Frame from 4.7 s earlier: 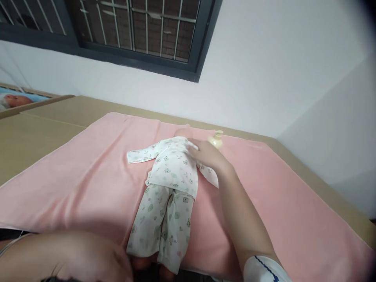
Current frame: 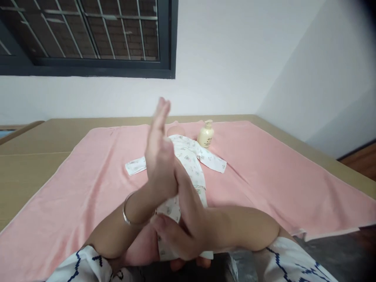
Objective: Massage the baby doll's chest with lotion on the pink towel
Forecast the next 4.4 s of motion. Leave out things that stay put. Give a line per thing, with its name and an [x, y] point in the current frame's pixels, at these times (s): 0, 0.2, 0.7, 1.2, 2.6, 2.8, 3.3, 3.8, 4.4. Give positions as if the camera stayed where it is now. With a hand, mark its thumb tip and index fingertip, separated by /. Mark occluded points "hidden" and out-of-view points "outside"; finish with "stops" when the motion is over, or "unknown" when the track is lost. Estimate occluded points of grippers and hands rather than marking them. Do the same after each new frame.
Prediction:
baby doll in white patterned pajamas: [192, 177] [192, 177] [182, 181] stops
left hand: [165, 131]/[172, 100] [159, 116]/[162, 109] [167, 139]/[171, 141] [166, 140]/[171, 143] [176, 144]/[174, 145] [174, 143]/[171, 144] [172, 145]/[174, 143] [172, 146]/[173, 141] [173, 147]/[176, 142]
right hand: [152, 217]/[168, 153] [162, 161]/[159, 132] [171, 149]/[166, 145] [171, 151]/[171, 142] [179, 147]/[180, 147] [178, 146]/[179, 148] [178, 148]/[178, 150] [178, 149]/[180, 151] [179, 145]/[178, 141]

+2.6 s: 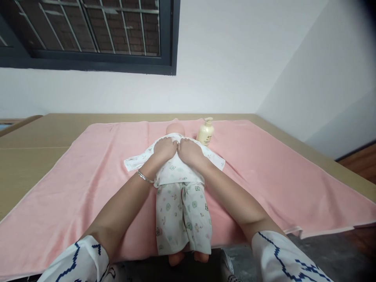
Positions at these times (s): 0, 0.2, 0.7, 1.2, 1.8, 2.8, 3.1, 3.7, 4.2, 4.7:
right hand: [178, 143]/[179, 144] [177, 143]/[178, 145] [177, 145]/[178, 147] [178, 146]/[179, 148] [178, 142]/[178, 138] [179, 140]/[181, 136] [174, 147]/[177, 139] [178, 141]/[179, 136] [179, 142]/[178, 139] [177, 141]/[176, 139]

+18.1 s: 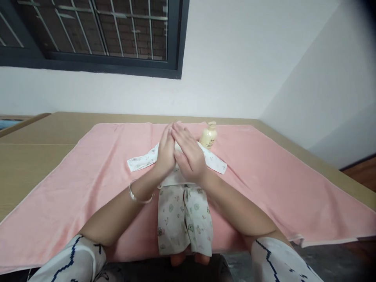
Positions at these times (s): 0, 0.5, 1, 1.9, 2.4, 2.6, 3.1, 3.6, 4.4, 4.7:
right hand: [175, 154]/[167, 133] [178, 145]/[181, 139] [180, 144]/[182, 139] [181, 148]/[181, 146] [181, 148]/[183, 150] [183, 143]/[183, 146] [183, 144]/[184, 146] [182, 150]/[185, 151] stops

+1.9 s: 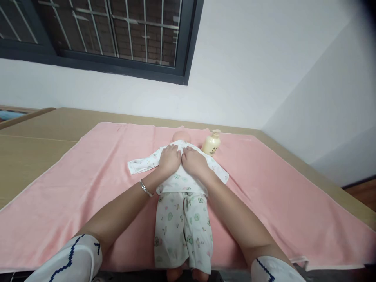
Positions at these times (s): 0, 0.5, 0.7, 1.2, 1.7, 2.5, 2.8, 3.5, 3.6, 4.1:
left hand: [179, 151]/[180, 146] [179, 151]/[177, 148] [182, 154]/[180, 152] [180, 152]/[177, 154] [178, 151]/[176, 152] [183, 155]/[176, 155] [180, 152]/[177, 150] stops
right hand: [184, 153]/[183, 151] [184, 153]/[185, 155] [186, 148]/[185, 151] [186, 149]/[186, 151] [184, 155]/[187, 156] [186, 150]/[187, 155] [186, 153]/[188, 157] [191, 149]/[187, 150] [191, 149]/[188, 150] [194, 147]/[192, 148]

